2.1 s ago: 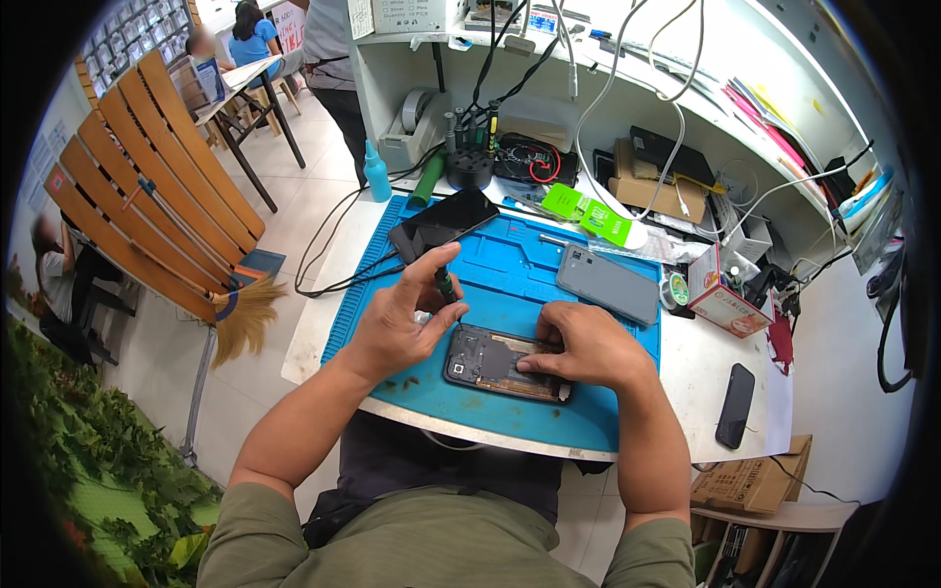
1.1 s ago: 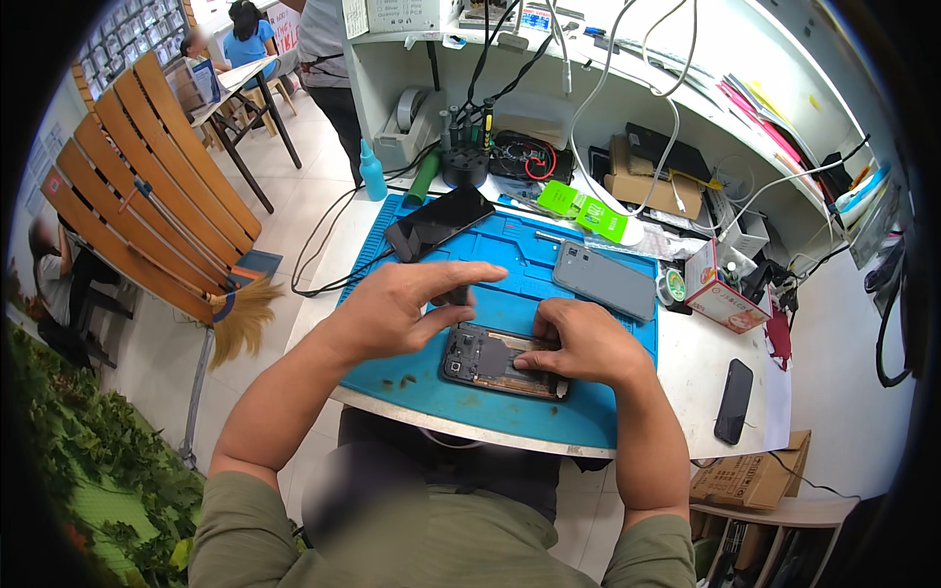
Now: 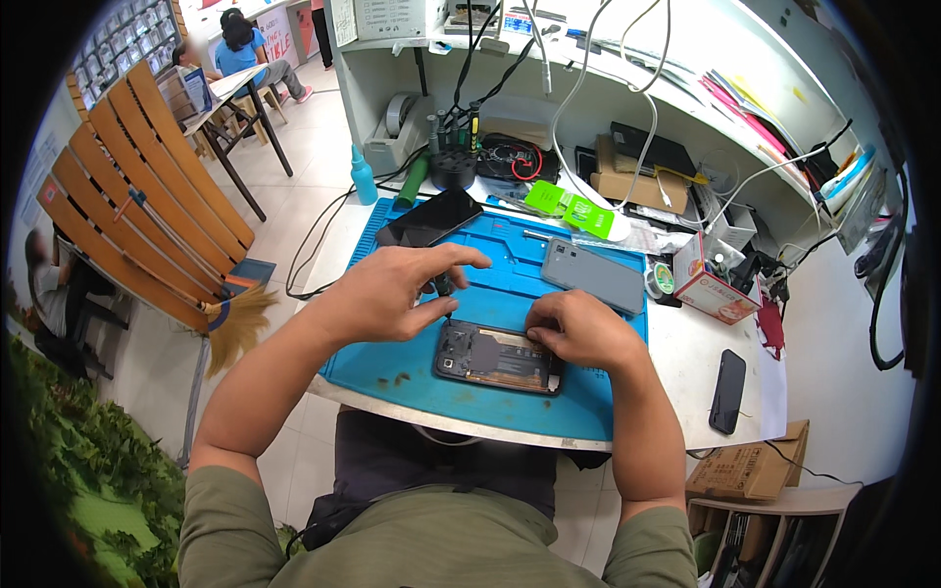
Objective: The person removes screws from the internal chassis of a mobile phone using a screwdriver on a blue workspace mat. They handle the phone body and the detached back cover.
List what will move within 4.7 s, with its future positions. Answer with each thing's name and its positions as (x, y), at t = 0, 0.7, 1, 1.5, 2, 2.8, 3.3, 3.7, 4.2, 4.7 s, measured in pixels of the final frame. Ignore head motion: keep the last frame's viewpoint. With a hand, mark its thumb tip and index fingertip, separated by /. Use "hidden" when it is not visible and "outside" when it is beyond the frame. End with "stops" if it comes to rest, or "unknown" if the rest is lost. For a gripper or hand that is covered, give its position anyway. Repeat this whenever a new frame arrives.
green and black screwdriver: (443, 287) (427, 273) (440, 265) (419, 270) (452, 293) (467, 295) (474, 293) stops
left hand: (448, 306)/(482, 266) (445, 299)/(439, 213) (461, 288)/(442, 206) (443, 290)/(420, 212) (470, 315)/(467, 243) (472, 315)/(501, 269) (477, 313)/(517, 270) (478, 315)/(517, 265) (476, 315)/(508, 263) (476, 313)/(517, 257)
right hand: (535, 337)/(532, 331) (497, 327)/(496, 313) (483, 327)/(487, 315) (607, 273)/(605, 264) (546, 287)/(546, 282) (540, 291)/(538, 284) (527, 304)/(526, 298) (515, 388)/(524, 331) (508, 389)/(521, 337) (539, 378)/(541, 331)

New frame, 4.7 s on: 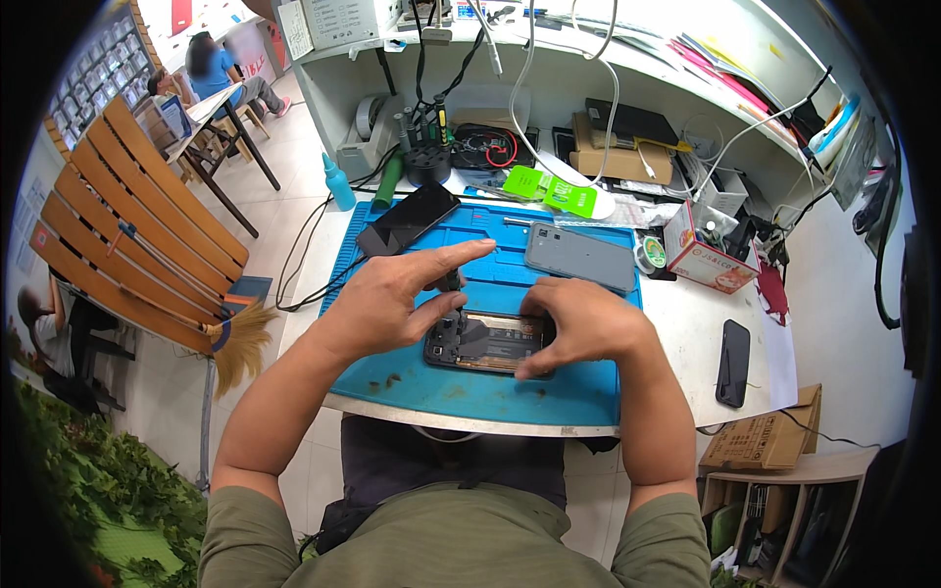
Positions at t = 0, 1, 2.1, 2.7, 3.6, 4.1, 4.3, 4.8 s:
green and black screwdriver: (451, 282) (450, 281) (435, 272) (442, 283) (449, 282) (450, 282) (448, 287) (451, 290)
left hand: (459, 307)/(492, 245) (460, 306)/(479, 229) (460, 300)/(447, 217) (465, 306)/(460, 232) (462, 305)/(479, 256) (456, 306)/(479, 257) stops
right hand: (532, 366)/(531, 318) (546, 313)/(537, 306) (592, 243)/(592, 234) (557, 256)/(556, 245) (506, 303)/(502, 294) (507, 307)/(498, 296) stops

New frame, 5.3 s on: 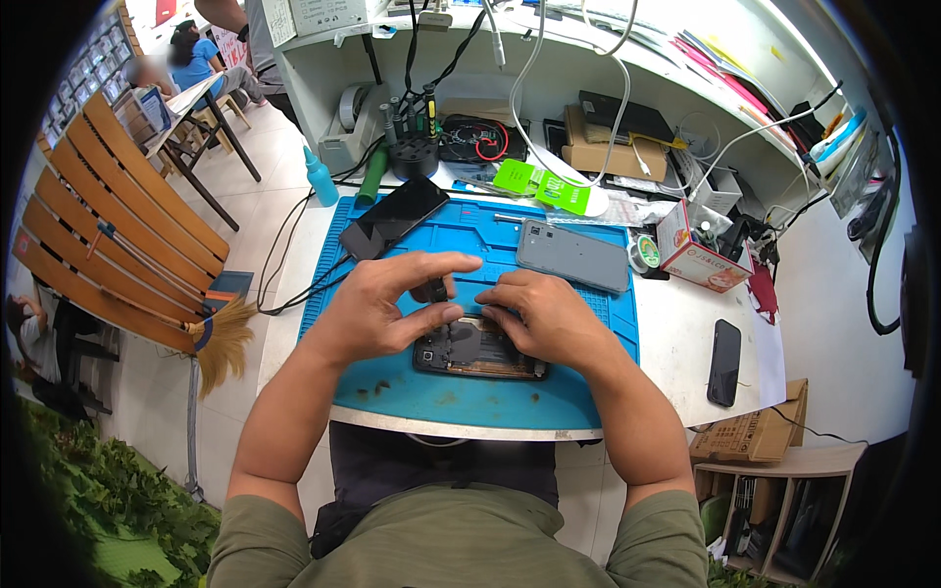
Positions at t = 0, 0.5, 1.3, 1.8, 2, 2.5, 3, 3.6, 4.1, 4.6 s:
green and black screwdriver: (437, 293) (435, 289) (439, 296) (439, 300) (431, 291) (395, 256) (424, 285) (432, 309) (440, 334) (441, 331)
left hand: (451, 316)/(477, 266) (452, 315)/(474, 256) (451, 319)/(479, 254) (457, 328)/(475, 250) (454, 320)/(458, 237) (431, 275)/(397, 195) (451, 309)/(445, 233) (459, 331)/(475, 270) (452, 367)/(489, 309) (442, 352)/(484, 299)
right hand: (494, 316)/(482, 302) (493, 319)/(483, 306) (491, 326)/(473, 314) (489, 325)/(471, 308) (485, 327)/(471, 310) (511, 276)/(520, 271) (552, 254)/(546, 236) (519, 276)/(515, 259) (513, 284)/(508, 271) (539, 321)/(537, 285)

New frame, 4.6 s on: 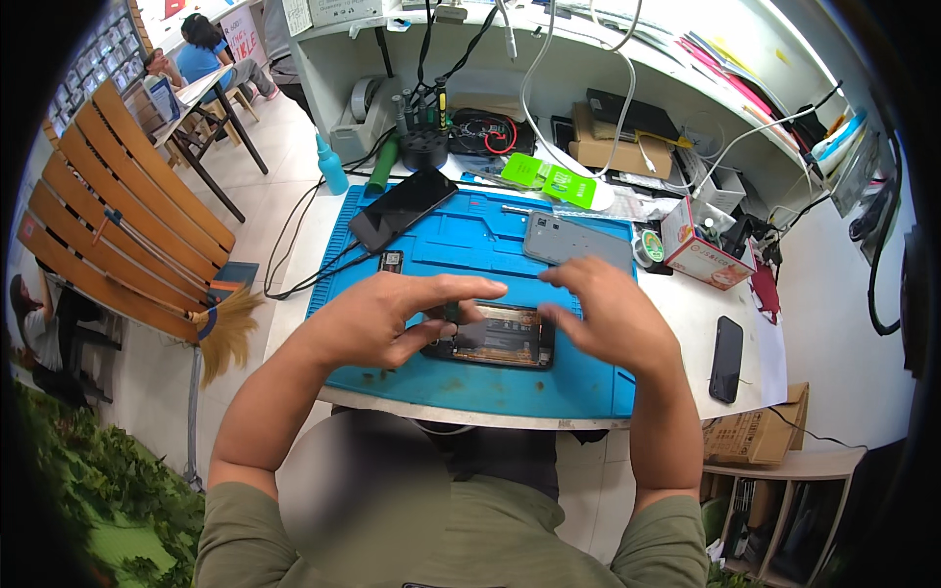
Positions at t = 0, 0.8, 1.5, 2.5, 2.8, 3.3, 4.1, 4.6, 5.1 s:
green and black screwdriver: (450, 316) (450, 307) (448, 312) (414, 312) (422, 318) (447, 326) stops
left hand: (450, 337)/(494, 285) (451, 323)/(497, 276) (453, 342)/(499, 288) (440, 340)/(435, 265) (450, 342)/(450, 272) (458, 351)/(501, 300) (457, 342)/(490, 300) (458, 348)/(501, 307) (458, 347)/(495, 300)
right hand: (546, 311)/(545, 276) (542, 381)/(549, 371) (541, 383)/(552, 369) (594, 265)/(598, 262) (592, 272)/(596, 250) (498, 391)/(499, 362) (497, 389)/(503, 365) (498, 393)/(505, 367) (497, 402)/(502, 387)

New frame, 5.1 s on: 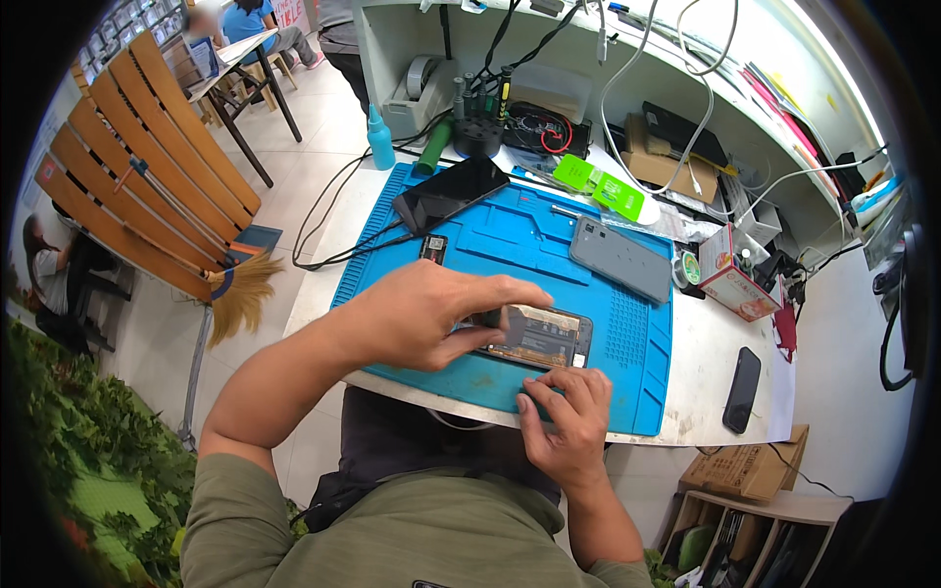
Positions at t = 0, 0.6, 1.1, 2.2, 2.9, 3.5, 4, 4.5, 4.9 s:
green and black screwdriver: (490, 319) (470, 297) (444, 302) (471, 309) (468, 305) (463, 312) (425, 286) (431, 300) (452, 328)
left hand: (496, 342)/(543, 300) (490, 338)/(512, 258) (469, 330)/(481, 254) (476, 335)/(513, 296) (472, 335)/(519, 282) (469, 341)/(511, 277) (458, 316)/(453, 231) (460, 326)/(467, 252) (456, 350)/(500, 306)
right hand: (522, 402)/(530, 387) (501, 372)/(511, 351) (633, 289)/(640, 292) (510, 396)/(520, 370) (513, 393)/(523, 377) (487, 385)/(495, 359) (512, 336)/(522, 327) (647, 268)/(650, 261) (568, 348)/(575, 309)

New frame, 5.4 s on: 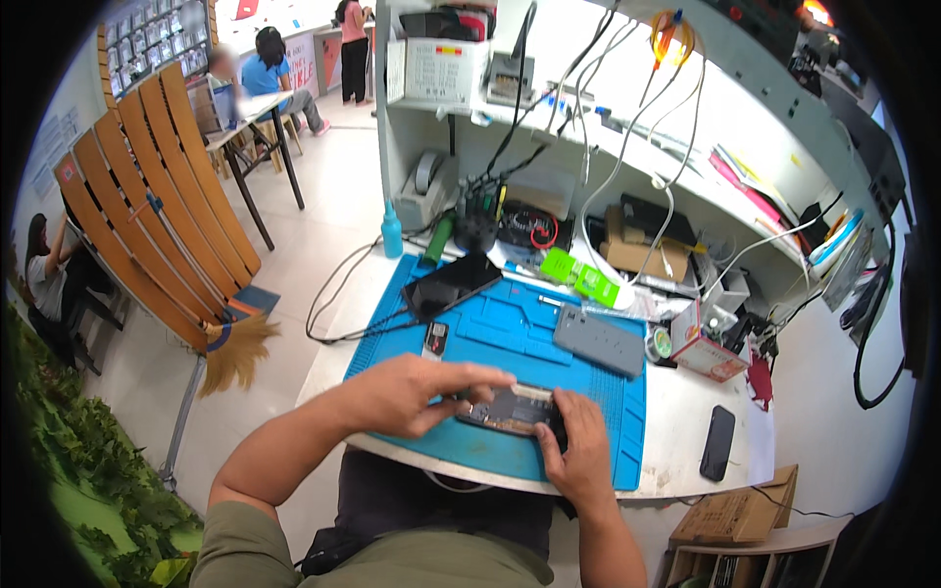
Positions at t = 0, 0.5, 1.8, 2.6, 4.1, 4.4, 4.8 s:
green and black screwdriver: (460, 397) (459, 391) (455, 383) (456, 386) (454, 365) (451, 361) (459, 371)
left hand: (469, 411)/(508, 376) (477, 414)/(505, 375) (464, 407)/(495, 362) (460, 410)/(497, 357) (461, 388)/(491, 332) (462, 385)/(488, 327) (463, 393)/(504, 346)
right hand: (542, 429)/(560, 391) (541, 430)/(557, 396) (544, 430)/(559, 395) (520, 440)/(532, 406) (628, 352)/(629, 349) (630, 362)/(628, 351) (594, 409)/(590, 393)

